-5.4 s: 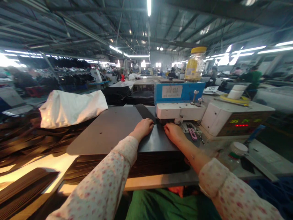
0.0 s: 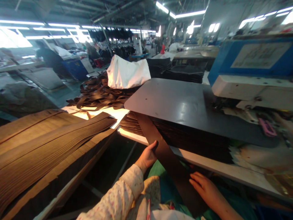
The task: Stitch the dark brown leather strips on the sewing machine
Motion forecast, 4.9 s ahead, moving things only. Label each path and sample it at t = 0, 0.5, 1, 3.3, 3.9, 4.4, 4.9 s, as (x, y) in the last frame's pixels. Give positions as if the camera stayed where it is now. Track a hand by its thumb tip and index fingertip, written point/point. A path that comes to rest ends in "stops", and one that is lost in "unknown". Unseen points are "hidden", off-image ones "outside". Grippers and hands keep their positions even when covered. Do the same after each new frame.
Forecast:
dark brown leather strip: hidden hidden hidden hidden hidden (54, 143) (215, 180)
left hand: (157, 142)/(163, 141) (161, 148)/(167, 148) (158, 145)/(163, 145) unknown
right hand: (191, 180)/(187, 176) (180, 169)/(178, 166) (177, 173)/(177, 177) (208, 155)/(205, 151) (203, 160)/(200, 157) (186, 156)/(179, 150) (229, 135)/(213, 131)

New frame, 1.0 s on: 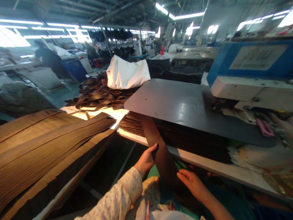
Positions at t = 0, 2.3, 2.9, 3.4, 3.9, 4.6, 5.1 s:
dark brown leather strip: hidden hidden hidden (53, 143) (214, 180) (221, 154) (223, 152)
right hand: (177, 173)/(176, 177) (207, 155)/(204, 151) (202, 160)/(199, 157) (185, 156)/(178, 151) (228, 135)/(212, 131) (217, 114)/(214, 113) (218, 110)/(213, 108)

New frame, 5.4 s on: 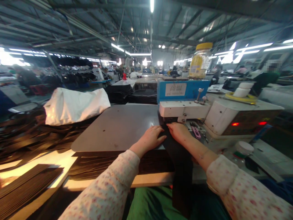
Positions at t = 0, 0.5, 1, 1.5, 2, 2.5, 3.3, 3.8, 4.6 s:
dark brown leather strip: (182, 163) (182, 162) (181, 161) (180, 158) (178, 155) (176, 152) (173, 148) (171, 144) (168, 138)

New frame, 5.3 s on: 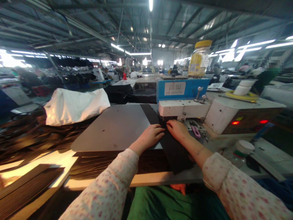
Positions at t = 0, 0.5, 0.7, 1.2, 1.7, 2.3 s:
dark brown leather strip: (166, 132) (161, 125) (158, 122) (151, 114) (146, 110) (143, 109)
left hand: (164, 134)/(166, 130) (164, 134)/(165, 130) (164, 133)/(166, 130) (159, 130)/(162, 127) (150, 122)/(155, 120) (151, 127)/(150, 125)

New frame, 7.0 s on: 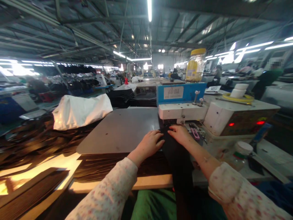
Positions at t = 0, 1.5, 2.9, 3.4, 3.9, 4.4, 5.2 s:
dark brown leather strip: (181, 166) (182, 162) (179, 158) (178, 156) (176, 153) (174, 149) (169, 141)

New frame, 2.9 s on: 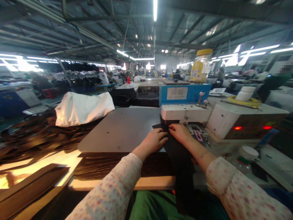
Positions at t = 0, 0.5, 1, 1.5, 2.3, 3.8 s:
dark brown leather strip: (181, 160) (180, 158) (178, 154) (176, 151) (171, 142) (156, 121)

